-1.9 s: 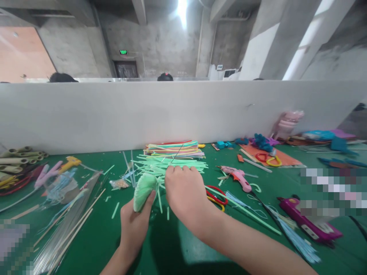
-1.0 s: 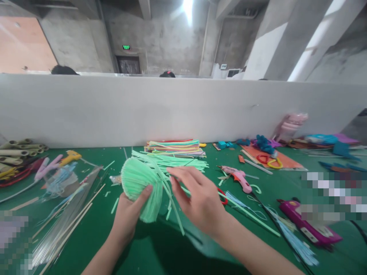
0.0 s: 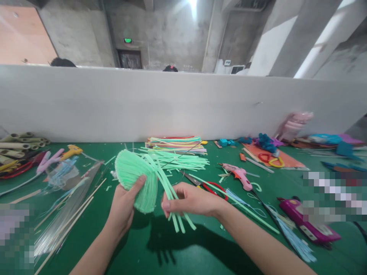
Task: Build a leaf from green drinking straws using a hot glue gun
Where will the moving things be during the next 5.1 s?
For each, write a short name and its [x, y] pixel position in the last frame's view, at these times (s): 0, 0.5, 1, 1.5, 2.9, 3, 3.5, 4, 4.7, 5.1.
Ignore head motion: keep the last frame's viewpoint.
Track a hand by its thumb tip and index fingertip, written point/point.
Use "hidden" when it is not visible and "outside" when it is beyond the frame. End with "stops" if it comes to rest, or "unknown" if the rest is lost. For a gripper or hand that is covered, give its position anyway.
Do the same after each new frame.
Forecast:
green pipe-cleaner leaf on wire stem: [138, 179] [136, 176] [135, 176] [133, 174] [137, 177] [137, 176] [140, 181] [146, 191] [146, 194] [147, 198]
thin pale thread with green tuft: hidden hidden hidden hidden hidden hidden hidden [191, 199] [194, 199] [193, 220]
left hand: [146, 175]/[145, 170] [144, 173]/[142, 166] [142, 172]/[140, 166] [145, 175]/[142, 169] [142, 173]/[138, 163] [143, 173]/[139, 163] [144, 176]/[142, 172] [151, 179]/[152, 176] [152, 187]/[146, 170] [155, 195]/[148, 173]
right hand: [159, 202]/[166, 212] [156, 176]/[171, 185] [159, 198]/[172, 203] [159, 183]/[165, 189] [162, 175]/[159, 181] [160, 176]/[160, 185] [177, 196]/[167, 183] [184, 174]/[180, 165] [176, 180]/[170, 178] [165, 202]/[168, 209]

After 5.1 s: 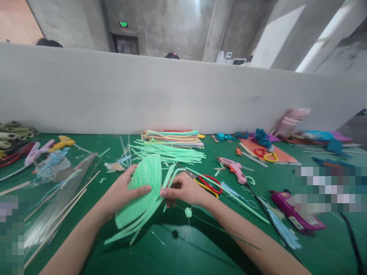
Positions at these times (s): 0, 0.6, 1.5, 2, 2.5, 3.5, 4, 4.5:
green pipe-cleaner leaf on wire stem: [142, 191] [154, 171] [168, 160] [167, 163] [167, 161] [164, 167] [164, 169] [147, 160]
thin pale thread with green tuft: [188, 212] [184, 208] [177, 207] [169, 209] [172, 209] [167, 215] [160, 219] [153, 200]
left hand: [150, 188]/[143, 165] [141, 171]/[149, 177] [136, 166]/[136, 174] [153, 177]/[152, 179] [159, 179]/[158, 181] [156, 177]/[154, 179] [153, 174]/[152, 177] [135, 169]/[137, 167]
right hand: [160, 194]/[163, 202] [161, 183]/[164, 195] [165, 172]/[165, 185] [159, 174]/[161, 188] [163, 170]/[161, 185] [160, 176]/[160, 192] [156, 181]/[157, 196] [173, 168]/[164, 168]

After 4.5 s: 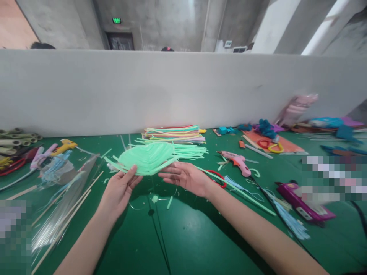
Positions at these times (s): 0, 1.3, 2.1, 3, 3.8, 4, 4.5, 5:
green pipe-cleaner leaf on wire stem: [147, 159] [151, 159] [155, 159] stops
thin pale thread with green tuft: [155, 199] [166, 199] [159, 204] [156, 200] [159, 203] [155, 198] [158, 199] [159, 198]
left hand: [136, 168]/[137, 166] [142, 171]/[142, 173] [140, 172]/[141, 169] [147, 173]/[143, 174] [150, 175]/[146, 175] [146, 175]/[143, 174] [148, 175]/[147, 175] [148, 174]/[143, 177]
right hand: [174, 165]/[165, 166] [172, 161]/[176, 161] [178, 166]/[175, 163] [177, 160]/[176, 169] [174, 163]/[177, 169] [175, 163]/[175, 166] [177, 162]/[177, 164] [178, 162]/[180, 165]

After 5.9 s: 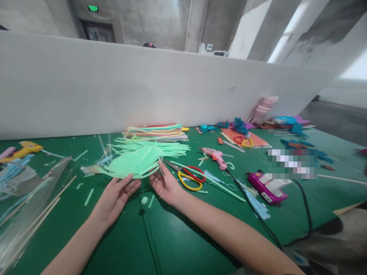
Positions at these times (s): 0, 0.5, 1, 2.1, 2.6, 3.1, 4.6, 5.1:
green pipe-cleaner leaf on wire stem: [135, 163] [135, 160] [137, 162] [132, 167] [134, 169] stops
thin pale thread with green tuft: [144, 200] [143, 200] [142, 200] [126, 209] [129, 210] stops
left hand: [132, 177]/[129, 176] [131, 173]/[134, 176] [133, 175]/[136, 174] [102, 162]/[115, 155] [108, 163]/[110, 154] [97, 164]/[109, 160] [132, 198]/[140, 183] [132, 188]/[135, 189]
right hand: [158, 160]/[154, 164] [159, 156]/[160, 161] [158, 154]/[158, 154] [152, 161]/[153, 161] [155, 161]/[155, 154] [160, 157]/[157, 158] [141, 202]/[140, 189] [141, 187]/[142, 187]

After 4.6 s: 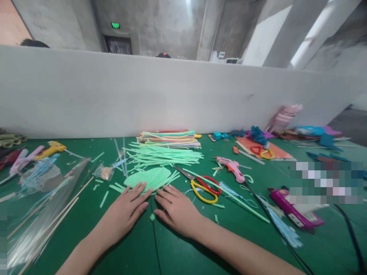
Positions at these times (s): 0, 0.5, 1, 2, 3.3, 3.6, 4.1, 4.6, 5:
green pipe-cleaner leaf on wire stem: [149, 180] [148, 177] [148, 176] [149, 177] [144, 184] stops
single green pipe cleaner: hidden hidden hidden hidden [164, 159] [176, 132] [191, 200] [160, 204] [157, 201]
left hand: [145, 205]/[154, 190] [146, 194]/[148, 195] [146, 194]/[150, 192] [141, 193]/[149, 194] [153, 211]/[155, 192] [144, 200]/[149, 193] [136, 203]/[137, 203] [135, 202]/[135, 209] [117, 206]/[123, 203]
right hand: [155, 210]/[154, 196] [154, 193]/[154, 194] [153, 191]/[152, 189] [157, 189]/[158, 193] [160, 161]/[161, 162] [173, 129]/[168, 130] [186, 201]/[186, 207] [169, 207]/[166, 203] [189, 201]/[184, 195]

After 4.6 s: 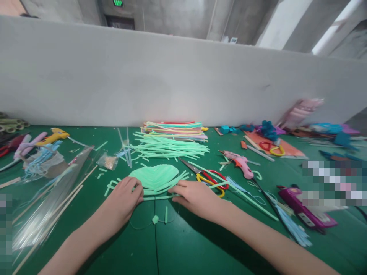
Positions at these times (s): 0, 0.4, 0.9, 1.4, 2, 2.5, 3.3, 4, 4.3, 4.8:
single green pipe cleaner: [166, 197] [163, 194] [154, 193] stops
left hand: [140, 193]/[140, 200] [121, 196]/[128, 194] [138, 181]/[137, 182] [148, 173]/[146, 177] [150, 174]/[149, 175] [148, 183]/[147, 178] [138, 181]/[140, 181] [137, 183]/[147, 178] [143, 184]/[149, 179] [126, 187]/[144, 182]
right hand: [174, 199]/[171, 195] [195, 195]/[190, 188] [172, 180]/[169, 182] [154, 181]/[152, 177] [151, 185]/[151, 173] [150, 182]/[153, 181] [151, 182]/[150, 180] [151, 186]/[151, 185] [152, 184]/[153, 184] [157, 185]/[158, 186]

